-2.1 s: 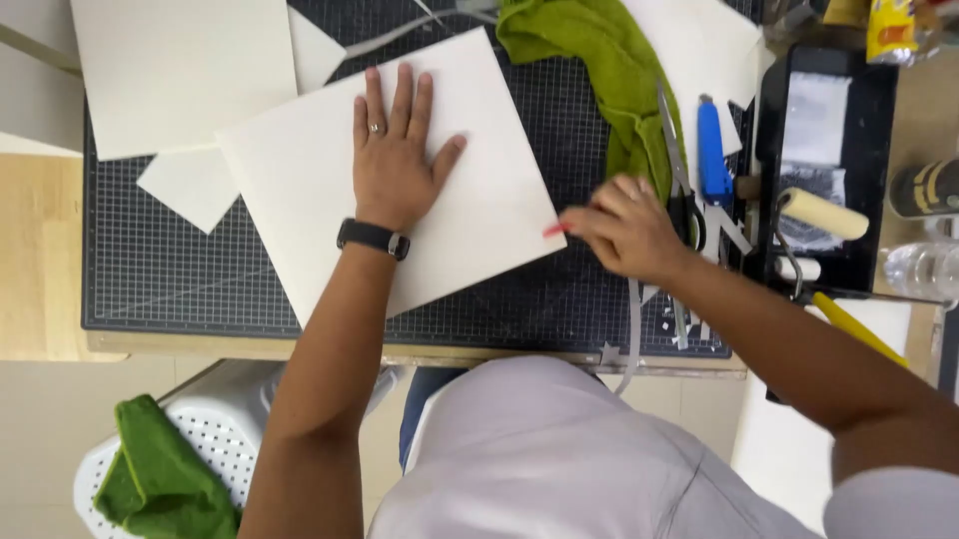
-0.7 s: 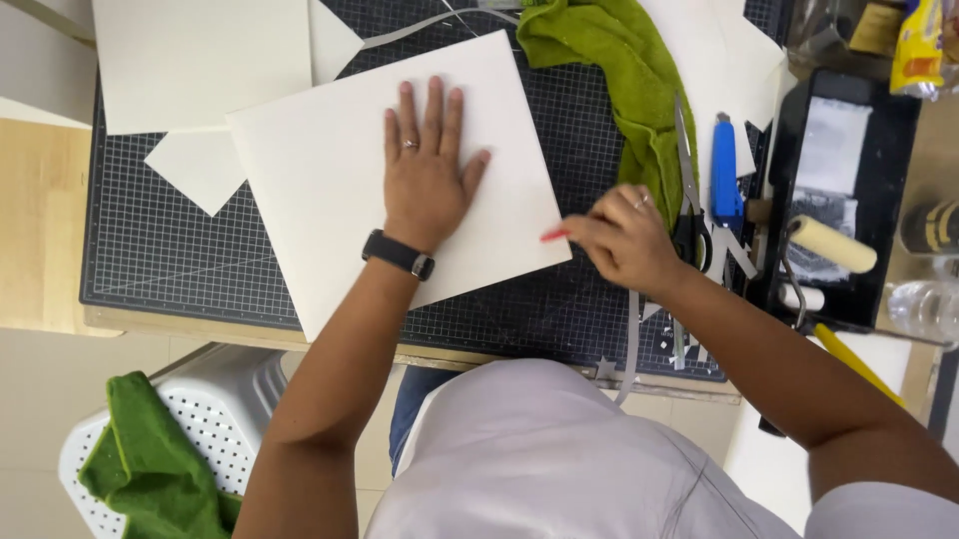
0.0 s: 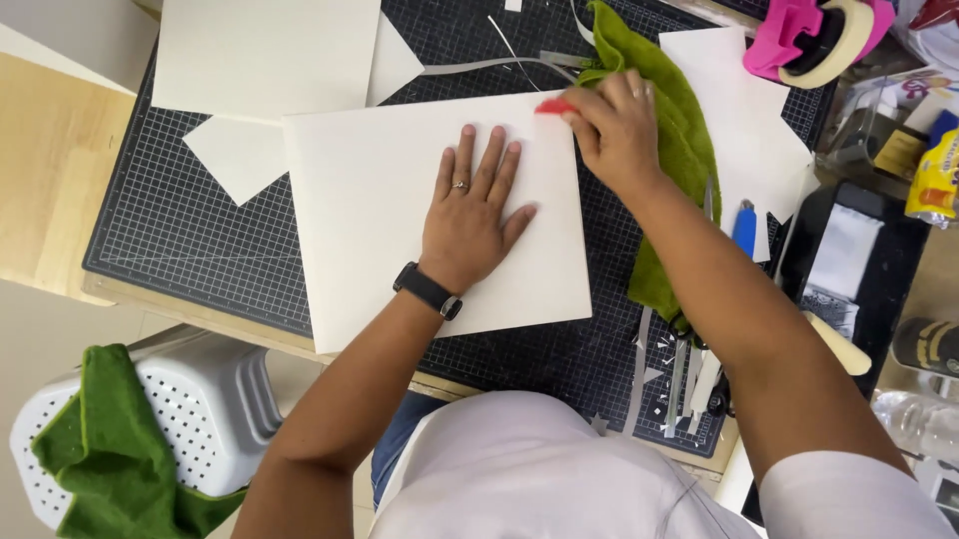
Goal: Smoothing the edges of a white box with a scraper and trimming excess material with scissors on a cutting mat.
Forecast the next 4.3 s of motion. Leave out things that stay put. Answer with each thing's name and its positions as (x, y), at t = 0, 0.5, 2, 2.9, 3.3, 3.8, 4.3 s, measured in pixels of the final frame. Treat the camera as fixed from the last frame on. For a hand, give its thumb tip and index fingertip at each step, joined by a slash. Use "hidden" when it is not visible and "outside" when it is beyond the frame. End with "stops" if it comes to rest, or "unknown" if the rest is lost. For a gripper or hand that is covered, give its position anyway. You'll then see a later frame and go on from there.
red plastic scraper: (554, 106) (492, 106) (358, 136) (297, 124) (283, 138) (532, 70) (438, 62)
left hand: (537, 208)/(517, 143) (547, 247)/(543, 186) (498, 273)/(479, 214) (495, 272)/(474, 224) (493, 275)/(478, 230) (414, 244)/(373, 187) (397, 244)/(351, 189)
right hand: (568, 110)/(564, 99) (525, 104)/(500, 102) (367, 136)/(367, 124) (314, 125)/(304, 118) (310, 135)/(290, 132) (541, 91)/(543, 52) (456, 80)/(452, 45)

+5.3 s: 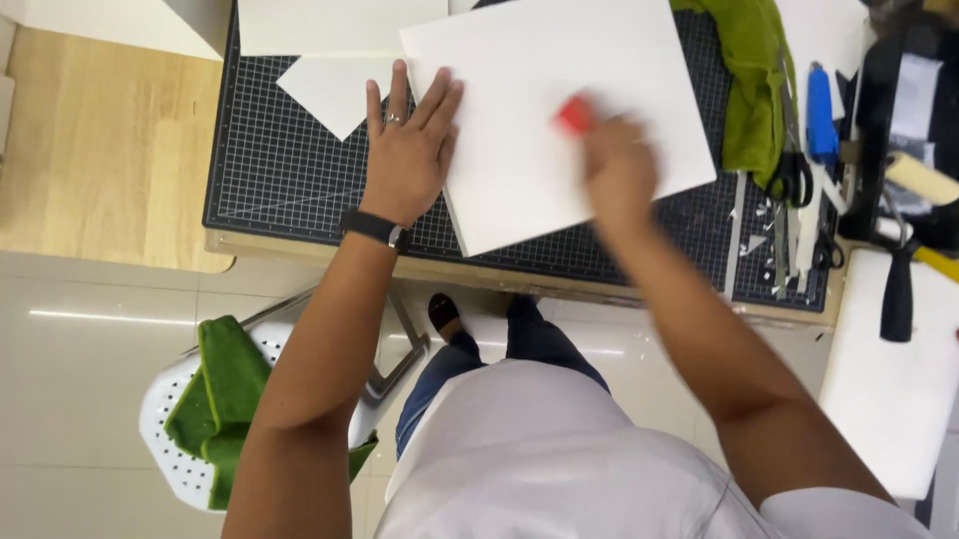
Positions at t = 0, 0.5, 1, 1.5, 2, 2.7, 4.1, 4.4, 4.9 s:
red plastic scraper: (575, 115) (679, 143) (700, 158) (585, 212) (692, 174) (704, 166) (595, 240) (589, 241) (634, 220)
left hand: (456, 127)/(460, 81) (490, 130)/(493, 82) (498, 133)/(503, 85) (495, 141)/(501, 91) (589, 257)/(603, 176) (551, 236)/(582, 201) (542, 167)/(560, 151) stops
right hand: (601, 143)/(593, 143) (686, 158)/(703, 124) (701, 182)/(730, 146) (608, 224)/(579, 265) (687, 184)/(722, 150) (700, 177)/(733, 142) (585, 244)/(588, 234) (578, 243)/(584, 234) (631, 223)/(644, 203)

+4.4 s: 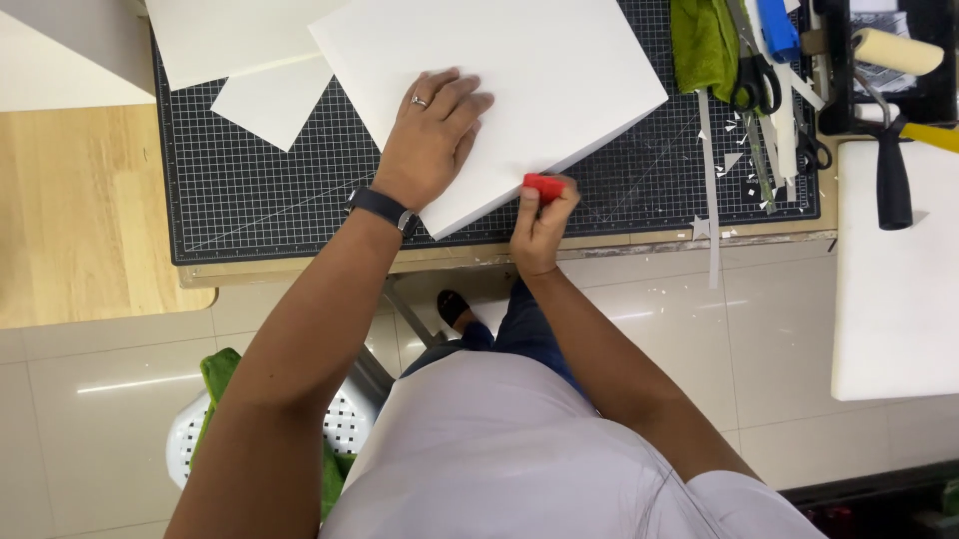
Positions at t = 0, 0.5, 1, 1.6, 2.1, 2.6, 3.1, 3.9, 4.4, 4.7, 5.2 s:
red plastic scraper: (544, 187) (579, 151) (511, 128) (474, 74) (397, 125) outside outside (649, 35) outside outside outside
left hand: (475, 121)/(489, 100) (470, 125)/(483, 101) (395, 123)/(404, 89) (357, 116)/(397, 84) (360, 101)/(392, 66) (360, 106)/(399, 74) (365, 105)/(399, 74) (582, 82)/(584, 29) (623, 156)/(620, 93) (520, 87)/(463, 37) (647, 160)/(619, 81)
right hand: (533, 192)/(538, 182) (575, 155)/(585, 132) (531, 144)/(519, 111) (491, 97)/(493, 91) (424, 145)/(398, 122) outside outside (661, 45)/(640, 4) outside outside outside

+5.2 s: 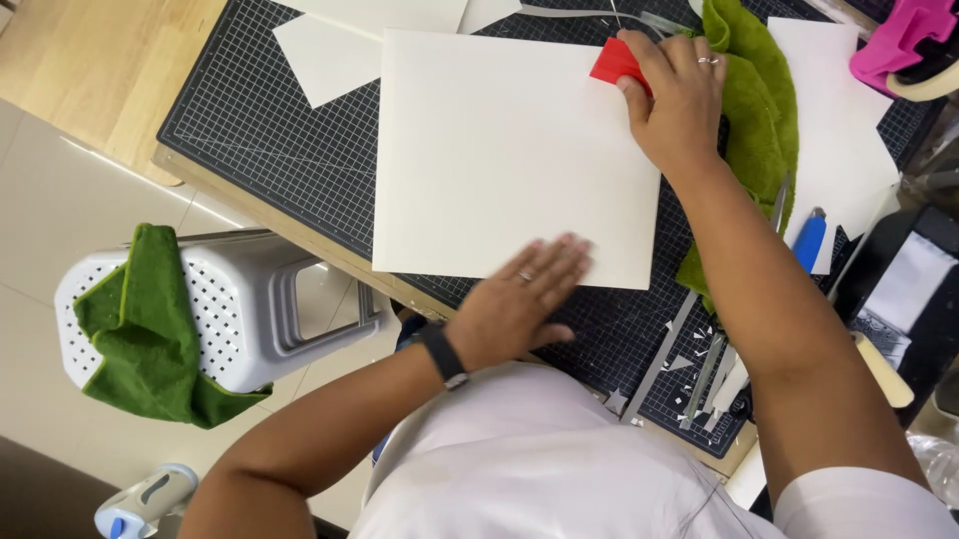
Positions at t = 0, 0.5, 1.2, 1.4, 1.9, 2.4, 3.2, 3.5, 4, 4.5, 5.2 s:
red plastic scraper: (617, 63) (618, 61) (650, 106) (649, 105) (652, 125) (643, 255) (649, 272) (669, 281) (677, 96) (654, 241) (665, 223)
left hand: (577, 337)/(592, 261) (601, 348)/(612, 268) (542, 335)/(564, 279) (533, 349)/(565, 314) (548, 268)/(556, 214) (553, 280)/(560, 214) (554, 281)/(558, 213) (555, 279)/(563, 209) stops
right hand: (626, 75)/(624, 38) (625, 77)/(631, 26) (654, 116)/(660, 82) (655, 115)/(662, 74) (655, 134)/(659, 102) (652, 261)/(649, 247) (662, 279)/(657, 268) (677, 286)/(673, 270) (687, 108)/(684, 89) (663, 248)/(656, 234) (671, 232)/(669, 220)

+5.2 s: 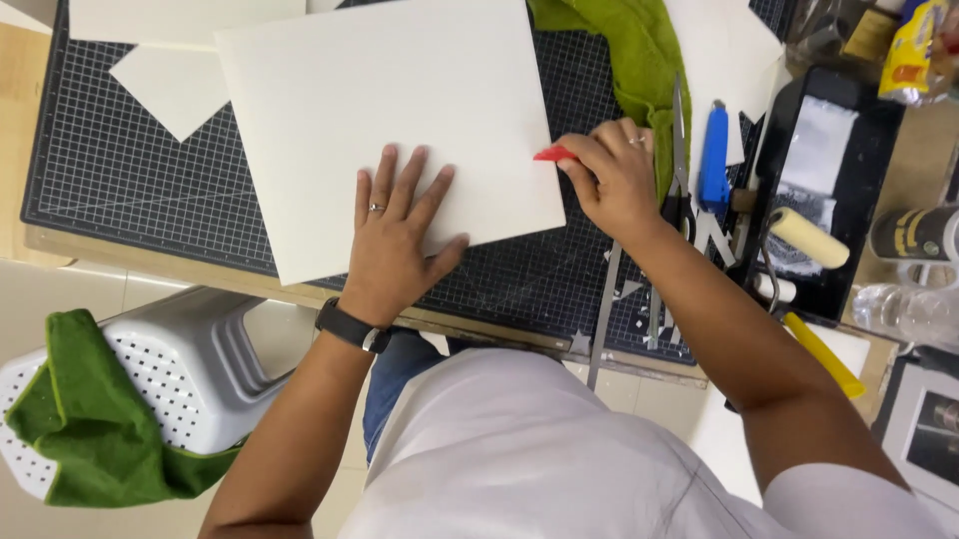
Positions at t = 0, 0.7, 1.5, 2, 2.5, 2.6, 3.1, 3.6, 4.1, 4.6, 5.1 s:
red plastic scraper: (553, 153) (553, 175) outside outside outside outside (317, 2) (266, 16) (218, 30) (200, 32) (191, 73)
left hand: (465, 240)/(452, 170) (464, 237)/(450, 168) (457, 234)/(436, 168) (454, 236)/(434, 169) (452, 236)/(430, 166) (453, 239)/(432, 171) (445, 240)/(425, 173) (442, 243)/(422, 175) (443, 244)/(420, 177) (440, 245)/(419, 180) (436, 242)/(426, 189)
right hand: (561, 159)/(556, 148) (562, 180)/(558, 169) outside (425, 3)/outside (394, 3)/outside outside (322, 13)/outside (261, 23)/outside (217, 32)/(225, 14) (223, 36)/(197, 16) (219, 72)/(193, 69)

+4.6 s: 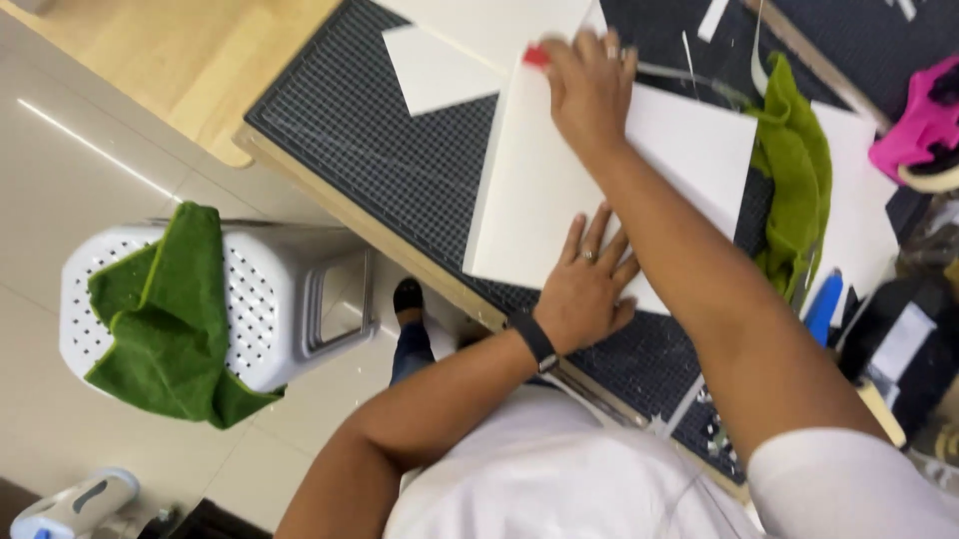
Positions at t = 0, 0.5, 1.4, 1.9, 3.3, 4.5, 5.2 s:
red plastic scraper: (536, 57) (513, 84) (716, 236) (506, 261) (573, 210) (676, 187) (691, 178)
left hand: (633, 302)/(646, 244) (637, 300)/(638, 251) (598, 306)/(623, 264) (559, 197)/(586, 155) (539, 162)/(555, 111) stops
right hand: (552, 68)/(543, 45) (532, 92)/(520, 82) (706, 239)/(745, 209) (519, 281)/(519, 246) (583, 242)/(570, 201) (688, 225)/(689, 218) (701, 206)/(701, 213)

